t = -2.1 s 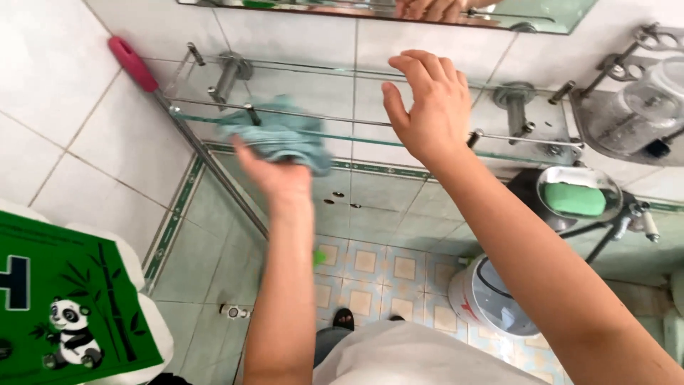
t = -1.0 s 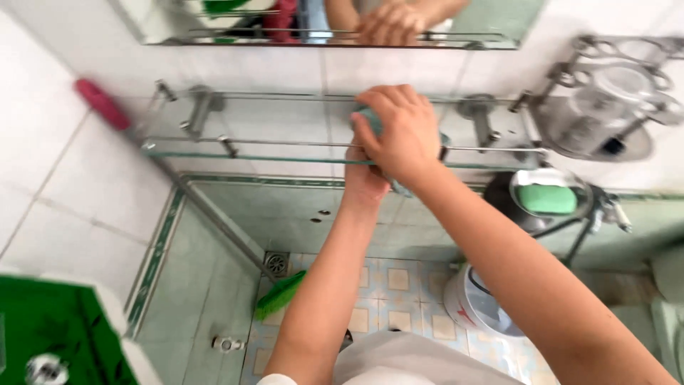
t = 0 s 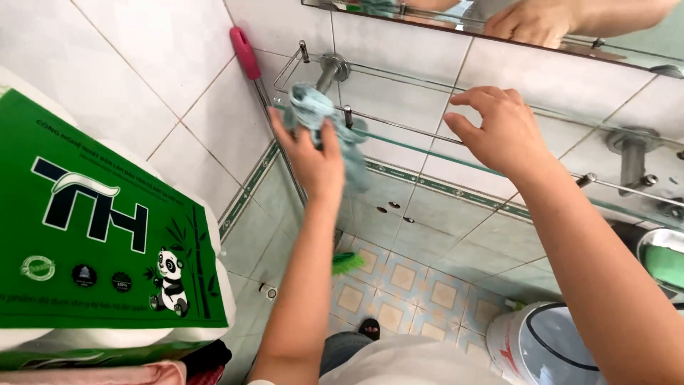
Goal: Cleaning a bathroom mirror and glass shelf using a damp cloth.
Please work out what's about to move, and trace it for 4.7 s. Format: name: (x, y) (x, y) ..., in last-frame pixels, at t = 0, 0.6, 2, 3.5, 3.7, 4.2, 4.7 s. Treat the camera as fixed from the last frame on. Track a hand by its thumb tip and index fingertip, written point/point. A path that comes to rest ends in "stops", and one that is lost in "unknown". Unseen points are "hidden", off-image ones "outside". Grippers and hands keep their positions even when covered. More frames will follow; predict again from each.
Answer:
blue-green cleaning cloth: (321, 123) (270, 6) (276, 84) (528, 280) (519, 305) outside outside
left hand: (327, 120)/(307, 106) (276, 38)/(261, 3) (284, 82)/(271, 63) (512, 259)/(545, 275) (516, 269)/(525, 280) outside outside
right hand: (450, 117)/(454, 103) (454, 109)/(463, 91) (458, 114)/(463, 101) (508, 294)/(534, 280) (507, 327)/(524, 315) outside/(626, 362) outside

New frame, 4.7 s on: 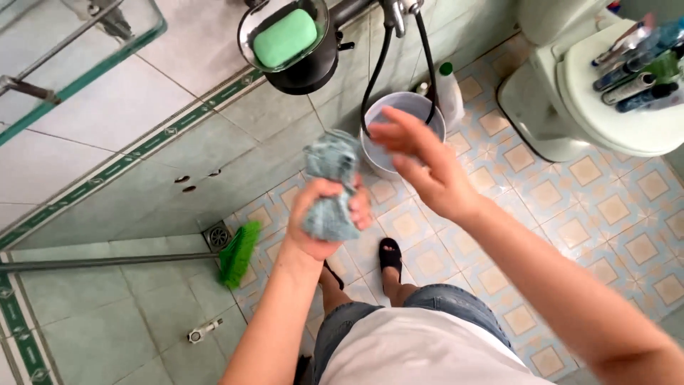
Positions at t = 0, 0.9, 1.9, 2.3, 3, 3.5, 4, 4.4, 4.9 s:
blue-green cleaning cloth: (331, 188) (372, 187) (361, 246) (361, 237) (366, 175) (365, 202) (364, 173) (436, 280) (400, 210)
left hand: (348, 190)/(371, 192) (370, 200)/(361, 181) (388, 235)/(390, 241) (381, 220)/(399, 220) (353, 178)/(354, 165) (360, 186)/(365, 184) (350, 189)/(354, 166) (450, 273)/(464, 284) (421, 236)/(413, 230)
right hand: (391, 159)/(381, 121) (379, 196)/(375, 185) (377, 214)/(350, 202) (380, 203)/(362, 193) (365, 195)/(374, 186) (368, 233)/(371, 220) (388, 209)/(388, 199) (438, 257)/(437, 262) (410, 212)/(411, 203)

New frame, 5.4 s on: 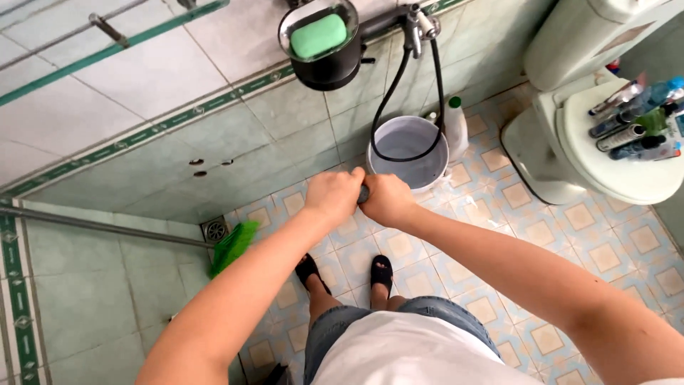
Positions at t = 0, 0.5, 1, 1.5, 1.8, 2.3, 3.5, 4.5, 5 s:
blue-green cleaning cloth: (363, 194) (367, 197) (368, 178) (353, 161) (360, 163) (333, 176) (338, 161) (320, 169) (289, 181)
left hand: (351, 194)/(352, 183) (358, 176)/(357, 176) (344, 166)/(339, 149) (333, 156)/(336, 147) (339, 169)/(347, 146) (308, 149)/(318, 139) (292, 138)/(293, 135) (283, 165)/(294, 84) (268, 165)/(303, 154)
right hand: (362, 205)/(364, 194) (360, 219)/(365, 208) (367, 192)/(360, 174) (392, 148)/(382, 122) (385, 160)/(379, 142) (349, 162)/(344, 112) (383, 122)/(377, 117) (367, 145)/(336, 153) (311, 133)/(299, 112)

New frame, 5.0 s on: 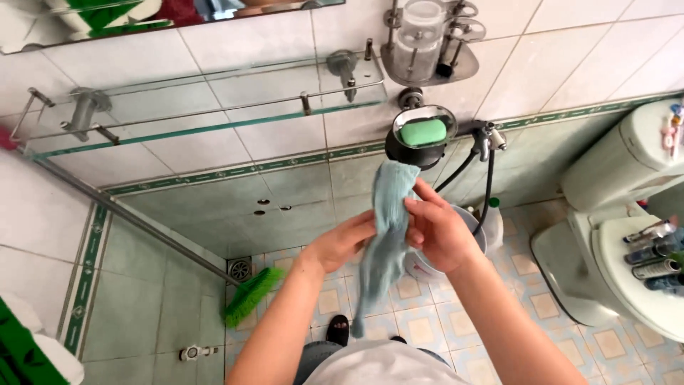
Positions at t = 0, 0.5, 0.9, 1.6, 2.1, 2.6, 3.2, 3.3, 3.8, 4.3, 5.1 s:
blue-green cleaning cloth: (387, 235) (404, 220) (408, 230) (414, 228) (405, 209) (415, 206) (410, 215) (409, 216) (408, 215) (407, 213) (406, 158)
left hand: (377, 218)/(400, 214) (405, 202)/(407, 201) (404, 211)/(409, 193) (373, 200)/(383, 191) (376, 194)/(381, 168) (372, 178)/(381, 167) (364, 182)/(369, 163) (367, 184)/(373, 167) (377, 194)/(378, 170) (390, 180)/(388, 171) (354, 212)/(399, 227)
right hand: (415, 199)/(405, 179) (432, 200)/(426, 189) (410, 219)/(427, 194) (468, 200)/(473, 186) (457, 196)/(457, 171) (470, 189)/(471, 165) (470, 188)/(472, 169) (466, 191)/(468, 168) (459, 198)/(458, 178) (443, 197)/(446, 170) (441, 126)/(423, 127)

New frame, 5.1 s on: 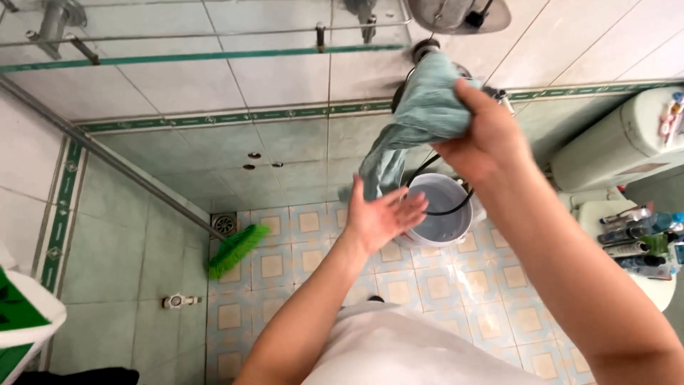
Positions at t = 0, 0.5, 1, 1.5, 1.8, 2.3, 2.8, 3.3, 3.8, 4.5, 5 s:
blue-green cleaning cloth: (420, 118) (482, 179) (439, 178) (443, 193) (443, 185) (434, 192) (410, 171) (419, 161) (427, 145) (442, 140) (413, 173)
left hand: (355, 175)/(400, 194) (340, 147)/(347, 142) (397, 142)/(437, 137) (419, 142)/(459, 152) (413, 141)/(455, 152) (426, 161)/(438, 176) (407, 142)/(423, 148) (435, 150)/(427, 139) (430, 160)/(430, 144) (363, 146)/(363, 140) (409, 154)/(429, 139)
right hand: (464, 84)/(443, 84) (625, 167)/(610, 165) (503, 97)/(494, 67) (467, 137)/(465, 100) (459, 129)/(463, 130) (446, 150)/(435, 150) (486, 140)/(489, 128) (445, 173)/(428, 157) (455, 139)/(465, 96) (449, 114)/(457, 100) (445, 252)/(435, 238)

